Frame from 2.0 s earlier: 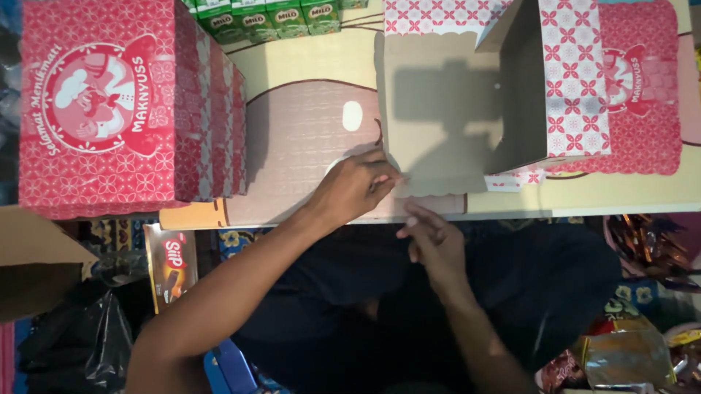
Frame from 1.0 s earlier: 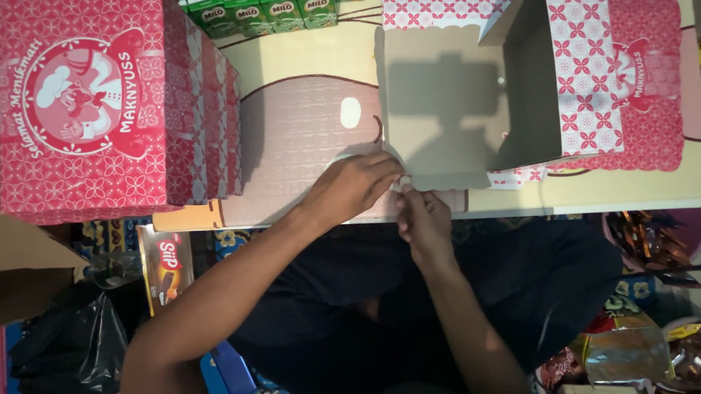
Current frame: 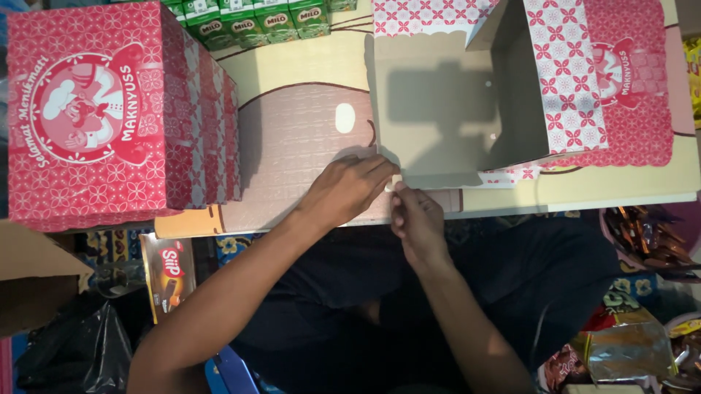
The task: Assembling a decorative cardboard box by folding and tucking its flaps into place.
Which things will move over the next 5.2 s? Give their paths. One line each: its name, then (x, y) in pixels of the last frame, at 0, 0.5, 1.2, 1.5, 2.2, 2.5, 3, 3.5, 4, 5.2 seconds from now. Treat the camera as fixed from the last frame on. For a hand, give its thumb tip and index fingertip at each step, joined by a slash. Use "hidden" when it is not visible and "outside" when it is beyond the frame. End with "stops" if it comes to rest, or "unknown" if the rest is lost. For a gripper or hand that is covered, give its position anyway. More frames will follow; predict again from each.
pink patterned cardboard box with lid: (491, 94) (488, 89) (486, 88) (486, 90) (484, 89) (480, 87) (477, 87) (477, 86) (476, 85) (481, 88)
right hand: (397, 181)/(398, 199) (398, 182)/(396, 197) (404, 188)/(394, 186) (400, 196)/(400, 168) (397, 171)/(396, 173) (388, 169)/(395, 171) (388, 168)/(394, 173) (396, 170)/(390, 166) (391, 179)/(389, 174) (400, 191)/(395, 164)

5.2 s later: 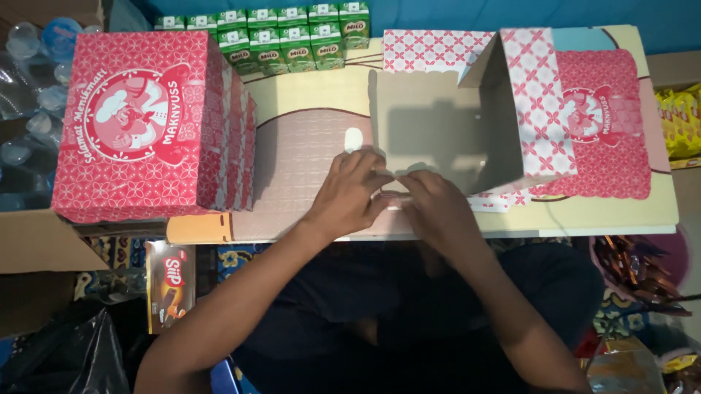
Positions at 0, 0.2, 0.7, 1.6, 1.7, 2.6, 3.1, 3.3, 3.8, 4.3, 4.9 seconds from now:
pink patterned cardboard box with lid: (476, 118) (477, 118) (472, 122) (427, 116) (430, 118) (408, 105) (394, 112) (386, 111) stops
left hand: (389, 200)/(389, 183) (392, 203)/(389, 167) (368, 168)/(378, 156) (418, 220)/(441, 195) (410, 190)/(418, 179) (372, 197)/(375, 183) (420, 188)/(423, 189) (438, 187)/(443, 171) (464, 178)/(457, 170) (460, 182)/(456, 174) (466, 169)/(465, 150)
right hand: (402, 206)/(398, 182) (438, 190)/(454, 162) (519, 150)/(572, 114) (491, 75)/(464, 2) (460, 95)/(476, 4) (459, 184)/(456, 187) (477, 142)/(464, 136) (480, 135)/(470, 111) (479, 168)/(479, 147) (488, 166)/(482, 140) (480, 155)/(474, 136)

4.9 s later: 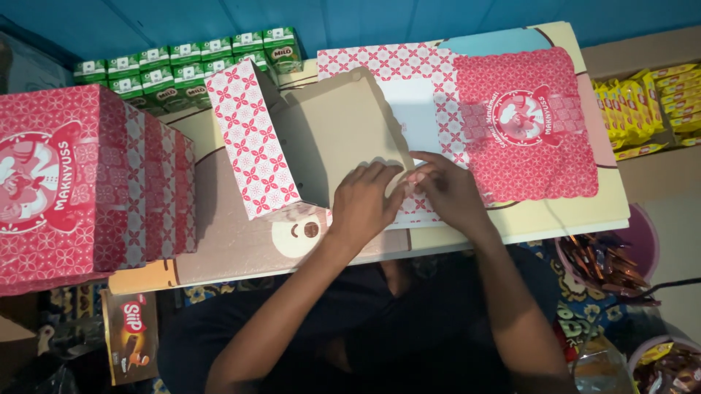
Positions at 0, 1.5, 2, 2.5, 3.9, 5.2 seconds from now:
left hand: (404, 189)/(401, 170) (396, 175)/(396, 168) (394, 177)/(394, 170) (388, 181)/(396, 170) (387, 190)/(399, 175) (386, 195)/(387, 198)
right hand: (418, 172)/(410, 153) (405, 183)/(412, 173) (402, 181)/(409, 172) (404, 179)/(412, 170) (402, 178)/(414, 173) (402, 184)/(397, 185)

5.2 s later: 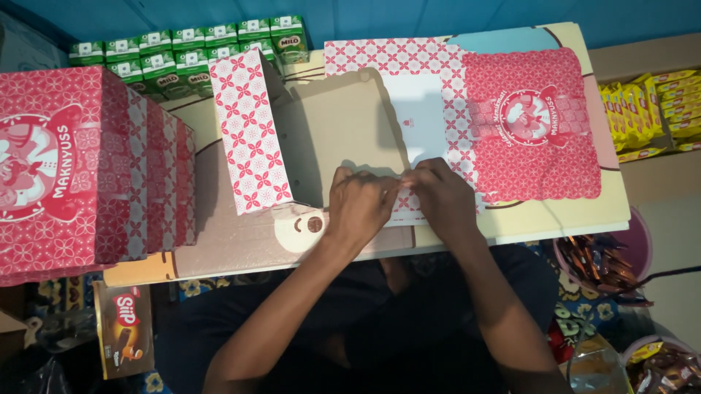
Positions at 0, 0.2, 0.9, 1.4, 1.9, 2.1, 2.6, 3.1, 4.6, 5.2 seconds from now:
pink patterned cardboard box with lid: (309, 134) (307, 133) (305, 132) (305, 134) (309, 137) (300, 142) (328, 127) (368, 130) (381, 102) (382, 123)
left hand: (393, 192)/(393, 194) (397, 190)/(397, 186) (396, 188)/(395, 188) (402, 198)/(393, 168) (259, 149)/(173, 105) (270, 151)/(192, 107) (273, 196)/(191, 131) (313, 201)/(309, 167) (298, 88)/(296, 83) (306, 117)/(304, 80)
right hand: (409, 180)/(405, 182) (411, 180)/(408, 180) (410, 180)/(403, 181) (403, 188)/(401, 173) (394, 168)/(405, 156) (400, 167)/(403, 154) (456, 94)/(462, 69) (457, 48)/(451, 9) (452, 83)/(450, 75) (437, 96)/(444, 90)

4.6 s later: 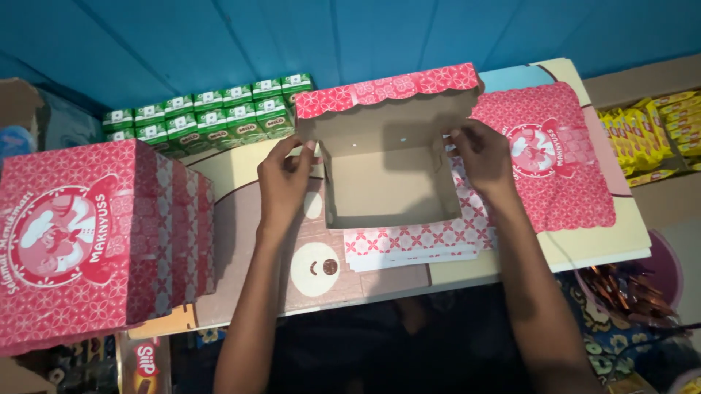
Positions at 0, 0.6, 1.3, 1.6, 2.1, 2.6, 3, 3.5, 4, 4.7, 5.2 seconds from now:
pink patterned cardboard box with lid: (389, 151) (391, 171) (386, 179) (386, 180) (385, 158) (377, 150) stops
left hand: (310, 145)/(308, 139) (319, 169)/(315, 136) (297, 198)/(305, 156) (336, 241)/(314, 185) (334, 214)/(327, 169) (325, 207)/(320, 168) (330, 206)/(318, 166) (330, 205)/(318, 167) (328, 206)/(320, 168) (312, 207)/(320, 178) (325, 212)/(321, 177)
right hand: (455, 129)/(453, 121) (442, 141)/(448, 135) (478, 165)/(468, 140) (464, 240)/(454, 176) (454, 202)/(444, 163) (445, 191)/(440, 158) (443, 193)/(444, 157) (439, 188)/(439, 160) (434, 194)/(437, 164) (428, 195)/(433, 164) (425, 194)/(435, 158)

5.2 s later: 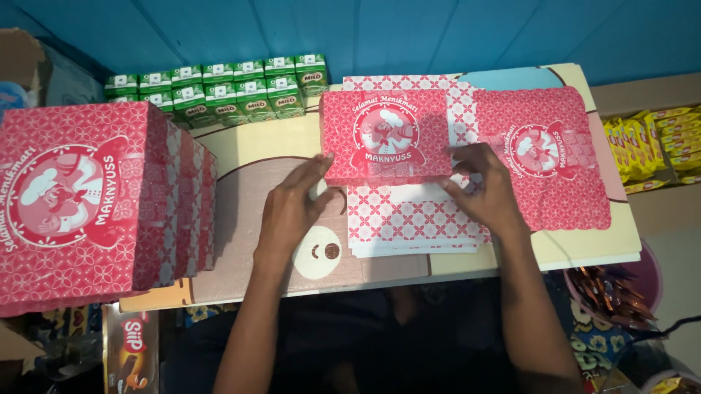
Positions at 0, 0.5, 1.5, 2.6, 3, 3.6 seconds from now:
pink patterned cardboard box with lid: (387, 136) (395, 145) (227, 225) (228, 235) (266, 177) outside
left hand: (334, 194)/(333, 158) (345, 183)/(331, 173) (356, 336)/(340, 328) (354, 337)/(340, 329) (310, 349)/(315, 341) (121, 355)/outside
right hand: (435, 182)/(447, 148) (439, 163)/(456, 137) (241, 227)/(264, 187) (234, 249)/(263, 197) (300, 218)/(328, 161) (51, 274)/(116, 160)

